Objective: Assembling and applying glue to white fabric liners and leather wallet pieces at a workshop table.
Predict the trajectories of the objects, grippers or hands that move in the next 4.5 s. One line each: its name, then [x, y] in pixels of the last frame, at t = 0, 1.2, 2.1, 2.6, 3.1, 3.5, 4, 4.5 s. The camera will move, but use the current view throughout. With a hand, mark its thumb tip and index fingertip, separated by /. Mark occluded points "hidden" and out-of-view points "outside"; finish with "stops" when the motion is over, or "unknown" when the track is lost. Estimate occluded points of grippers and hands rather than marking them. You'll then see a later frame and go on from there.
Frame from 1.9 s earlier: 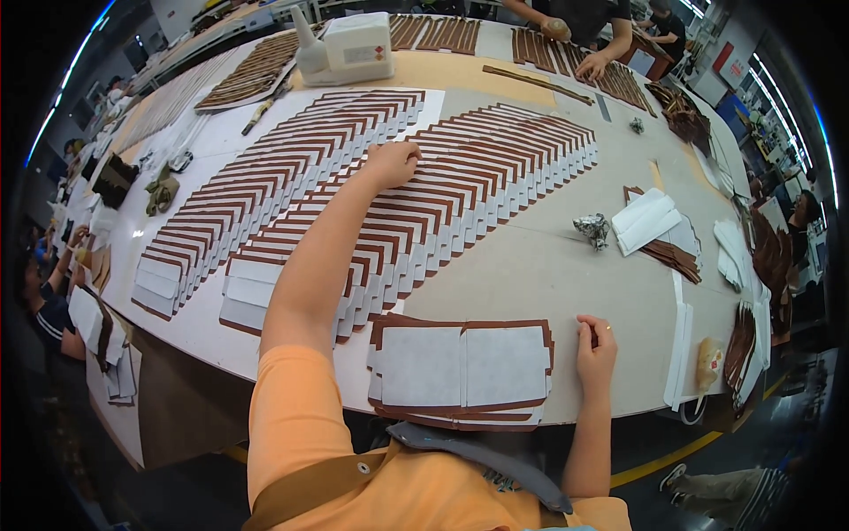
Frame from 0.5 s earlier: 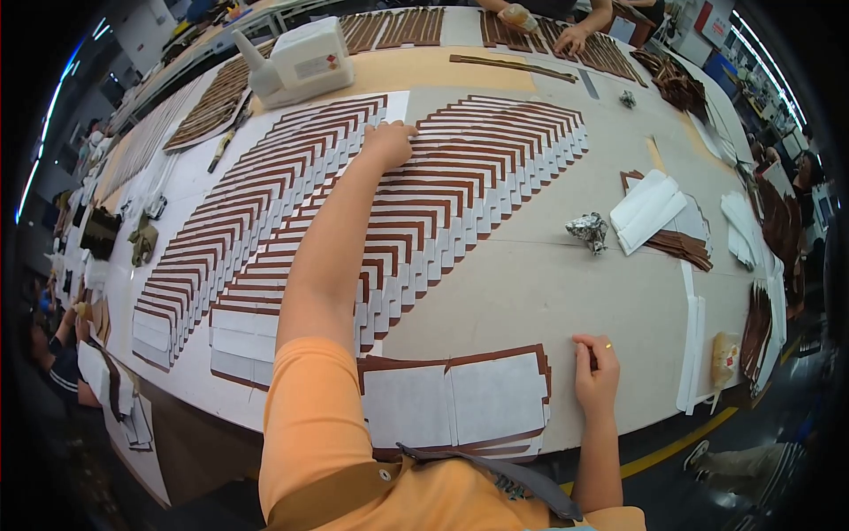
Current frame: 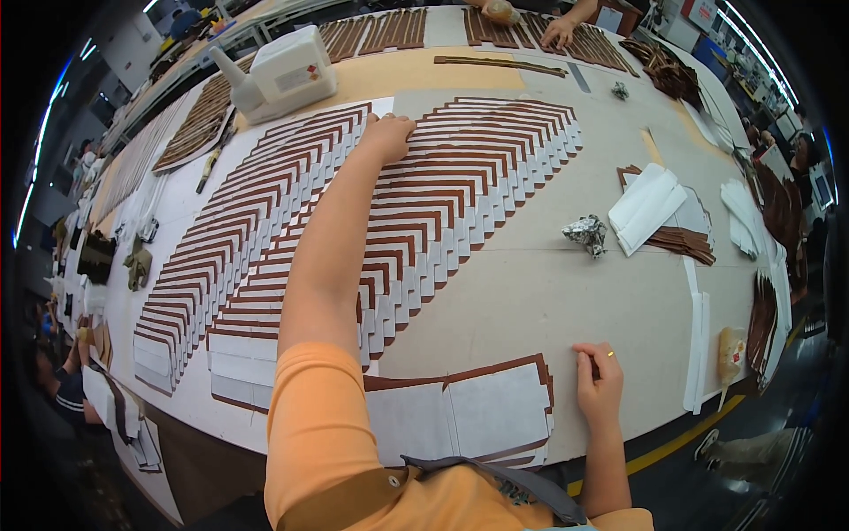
left hand: [398, 142]/[407, 140] [431, 119]/[443, 115] [411, 318]/[423, 283] [449, 372]/[448, 351] [440, 381]/[437, 358] [438, 385]/[431, 350] [440, 380]/[437, 350] [441, 374]/[434, 347]
right hand: [585, 355]/[580, 350] [584, 356]/[579, 353] [579, 345]/[577, 337] [521, 353]/[524, 324] [529, 371]/[528, 352] [524, 376]/[521, 342] [520, 371]/[516, 337] [515, 374]/[513, 347]

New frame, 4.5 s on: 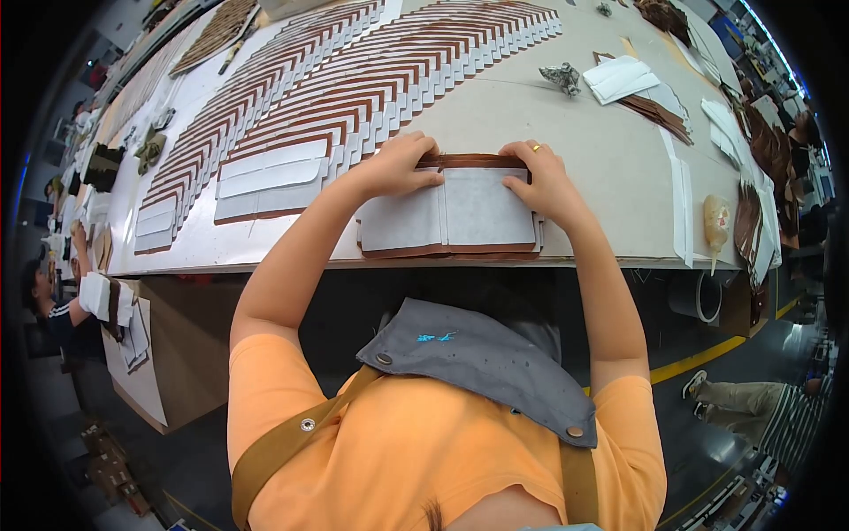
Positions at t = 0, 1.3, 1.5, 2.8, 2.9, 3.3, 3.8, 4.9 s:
stack of brown leather wallet pieces with white lining: [448, 208] [455, 218] [456, 219] [455, 219] [455, 219] [456, 219] [501, 223] [508, 223]
white slotted fabric liner: [621, 78] [621, 78] [621, 78] [621, 78] [621, 78] [621, 78] [621, 78] [657, 117]
left hand: [438, 182]/[432, 160] [443, 166]/[436, 164] [436, 163]/[431, 162] [448, 204]/[433, 157] [449, 203]/[433, 155] [441, 195]/[431, 174] [411, 179]/[417, 156] [484, 215]/[488, 194]
right hand: [507, 185]/[504, 160] [549, 175]/[542, 159] [491, 203]/[486, 170] [622, 257]/[630, 235] [623, 254]/[632, 233] [568, 227]/[581, 200] [559, 212]/[555, 200] [675, 136]/[673, 131]

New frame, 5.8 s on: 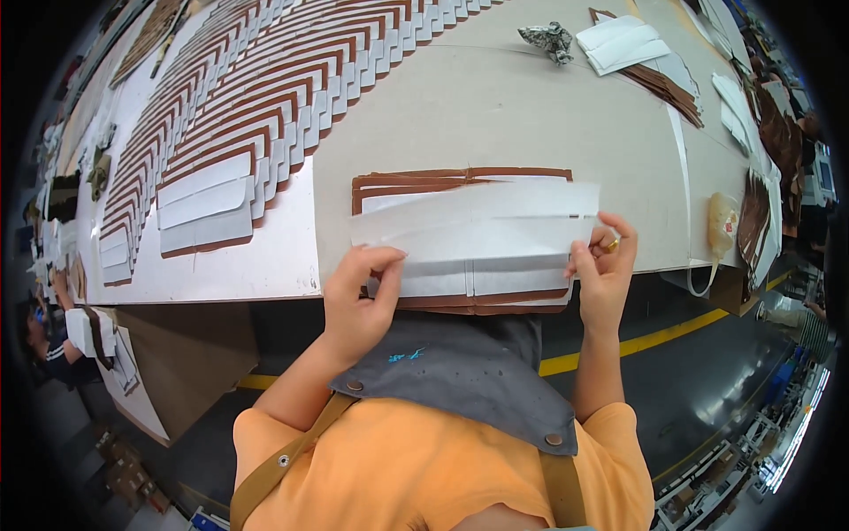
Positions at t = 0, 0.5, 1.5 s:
white slotted fabric liner: [475, 222] [470, 238] [474, 236]
left hand: [394, 266]/[392, 259] [391, 272]/[393, 234] [397, 271]/[391, 226]
right hand: [581, 244]/[605, 213] [562, 260]/[556, 231] [562, 258]/[554, 228]

